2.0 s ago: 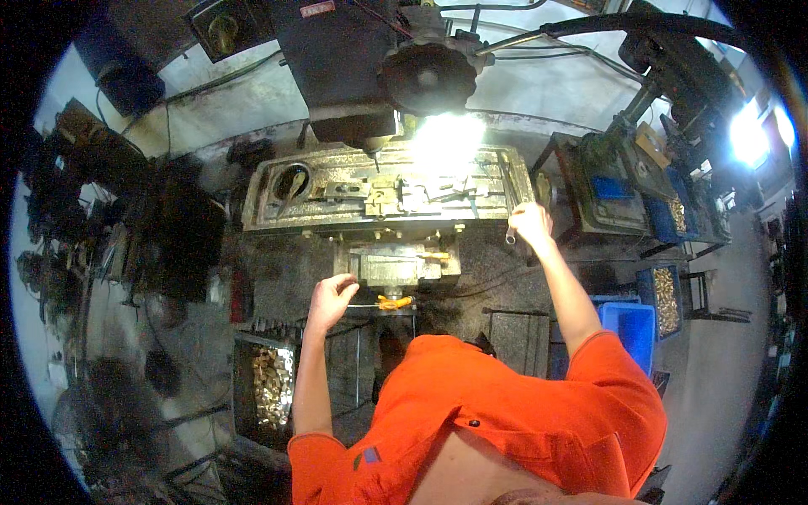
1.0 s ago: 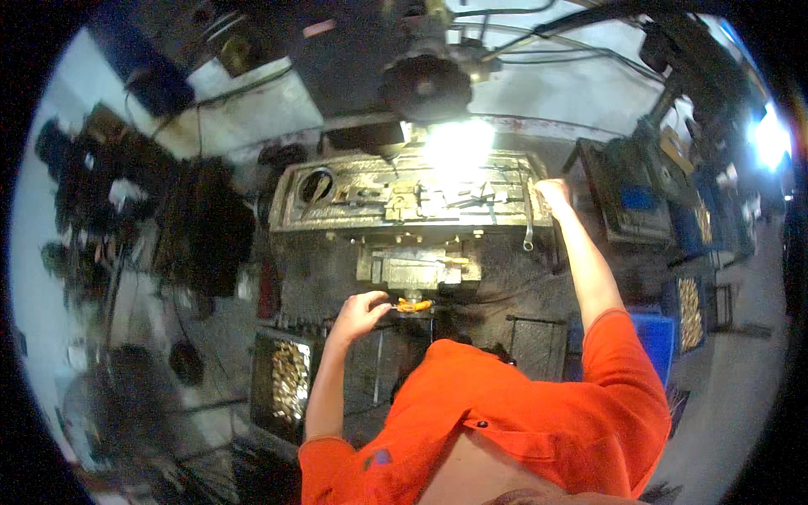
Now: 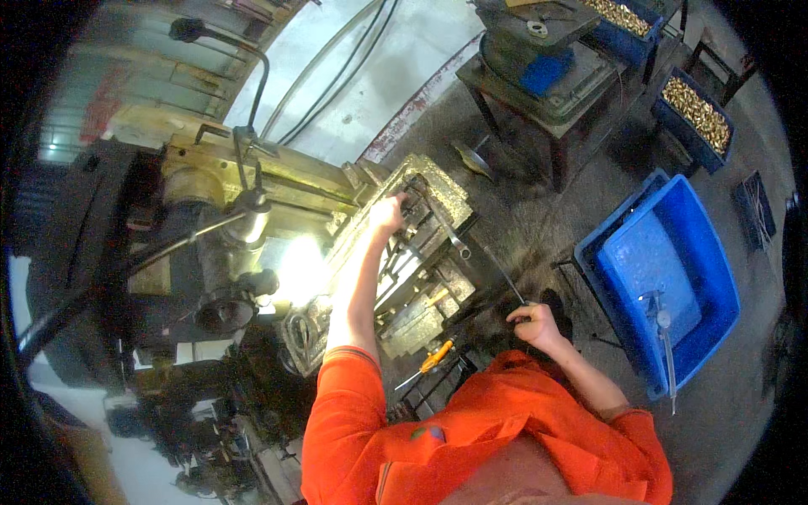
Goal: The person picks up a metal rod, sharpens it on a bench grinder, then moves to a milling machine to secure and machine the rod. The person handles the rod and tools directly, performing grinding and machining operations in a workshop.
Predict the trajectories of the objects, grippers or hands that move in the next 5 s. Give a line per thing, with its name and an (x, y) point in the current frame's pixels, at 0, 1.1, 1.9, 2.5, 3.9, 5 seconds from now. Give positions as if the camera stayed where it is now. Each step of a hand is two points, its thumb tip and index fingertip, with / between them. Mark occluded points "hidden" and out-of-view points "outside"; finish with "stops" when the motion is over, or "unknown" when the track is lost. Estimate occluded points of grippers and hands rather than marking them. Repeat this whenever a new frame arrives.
long dark metal rod: (505, 278) (498, 312) (453, 340) (399, 365) (396, 371) (342, 323)
small hex key: (409, 187) (435, 301) (411, 334) (369, 364) (386, 357) (308, 296)
left hand: (397, 211)/(405, 196) (422, 306)/(423, 297) (401, 338)/(403, 325) (400, 368)/(397, 352) (414, 377)/(406, 362) (375, 341)/(374, 330)
right hand: (520, 326)/(512, 318) (536, 355)/(524, 345) (496, 365)/(486, 356) (459, 389)/(451, 387) (403, 386)/(403, 382) (302, 288)/(305, 283)

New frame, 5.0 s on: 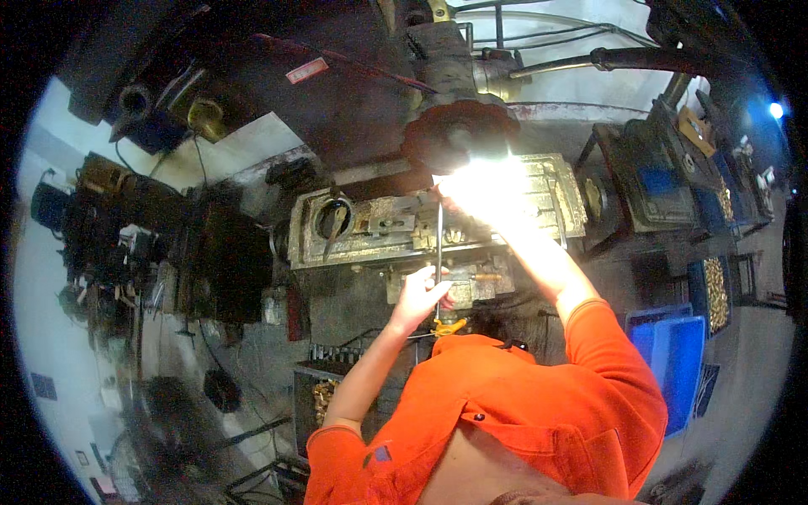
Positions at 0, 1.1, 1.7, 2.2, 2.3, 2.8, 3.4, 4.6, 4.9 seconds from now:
long dark metal rod: (439, 246) (400, 231) (394, 212) (430, 257) (428, 269) (450, 291) (442, 305) (399, 259) (406, 245)
small hex key: (439, 196) (435, 201) (438, 196) (465, 220) (477, 226) hidden hidden hidden hidden
left hand: (448, 285)/(448, 273) (349, 230)/(343, 220) (355, 191)/(349, 182) (396, 274)/(397, 266) (389, 259)/(391, 252) (414, 180)/(410, 169) (428, 178)/(418, 174) (393, 223)/(396, 223) (400, 266)/(400, 270)
right hand: (444, 184)/(444, 181) (442, 187)/(437, 196) (434, 189)/(438, 192) (470, 202)/(466, 197) (475, 209)/(473, 205) (485, 242)/(490, 243) (483, 256)/(485, 260) (426, 211)/(434, 217) (424, 208)/(432, 216)

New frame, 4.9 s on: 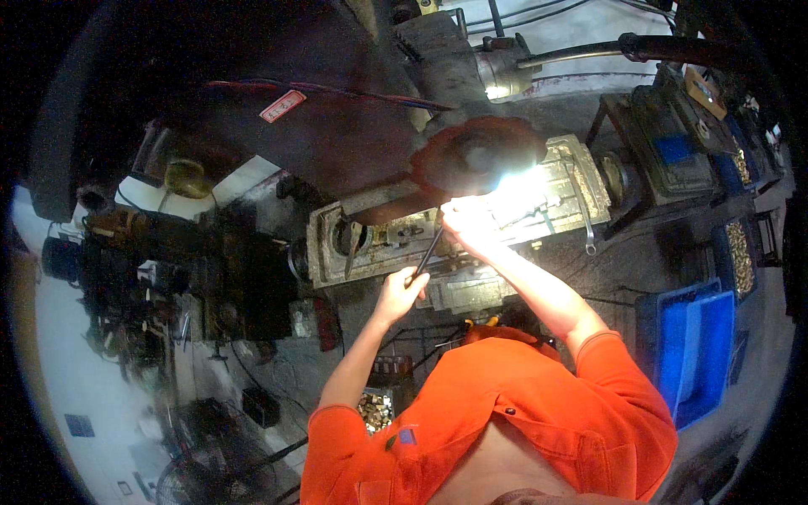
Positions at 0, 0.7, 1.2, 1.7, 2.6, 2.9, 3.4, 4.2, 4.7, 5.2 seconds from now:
long dark metal rod: (428, 255) (428, 246) (427, 247) (423, 257) (401, 236) (403, 225) (407, 228) (468, 226) (459, 247) (458, 269)
small hex key: hidden hidden hidden hidden hidden hidden (454, 207) (467, 201) (476, 198) hidden
left hand: (424, 276)/(425, 279) (416, 277)/(416, 284) (417, 277)/(420, 277) (405, 293)/(405, 290) (376, 256)/(366, 252) (383, 242)/(370, 236) (387, 244)/(369, 243) (492, 268)/(487, 245) (452, 290)/(454, 280) (405, 238)/(402, 228)
right hand: (442, 216)/(451, 224) (450, 209)/(446, 210) (455, 198)/(451, 198) (443, 195)/(439, 196) (449, 196)/(443, 194) (449, 192)/(445, 188) (473, 198)/(453, 193) (473, 170)/(465, 168) (490, 173)/(484, 174) (500, 225)/(499, 227)

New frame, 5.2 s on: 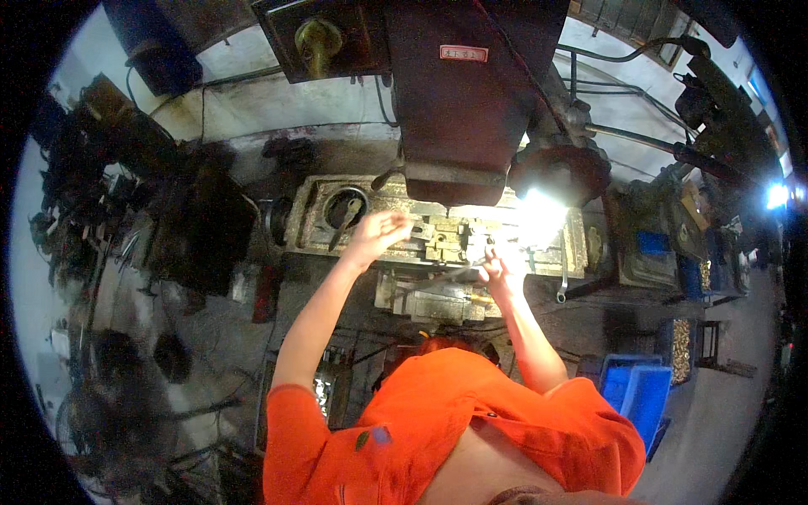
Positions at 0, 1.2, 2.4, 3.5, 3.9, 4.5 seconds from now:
long dark metal rod: (444, 276) (418, 271) (410, 230) (404, 227) (407, 223) (417, 220)
left hand: (411, 229)/(409, 220) (435, 202)/(434, 195) (393, 239)/(385, 235) (384, 230)/(375, 227) (385, 226)/(367, 216) (395, 222)/(373, 216)
right hand: (497, 249)/(495, 251) (459, 241)/(460, 246) (454, 217)/(448, 221) (440, 228)/(445, 229) (439, 224)/(441, 222) (457, 211)/(454, 205)

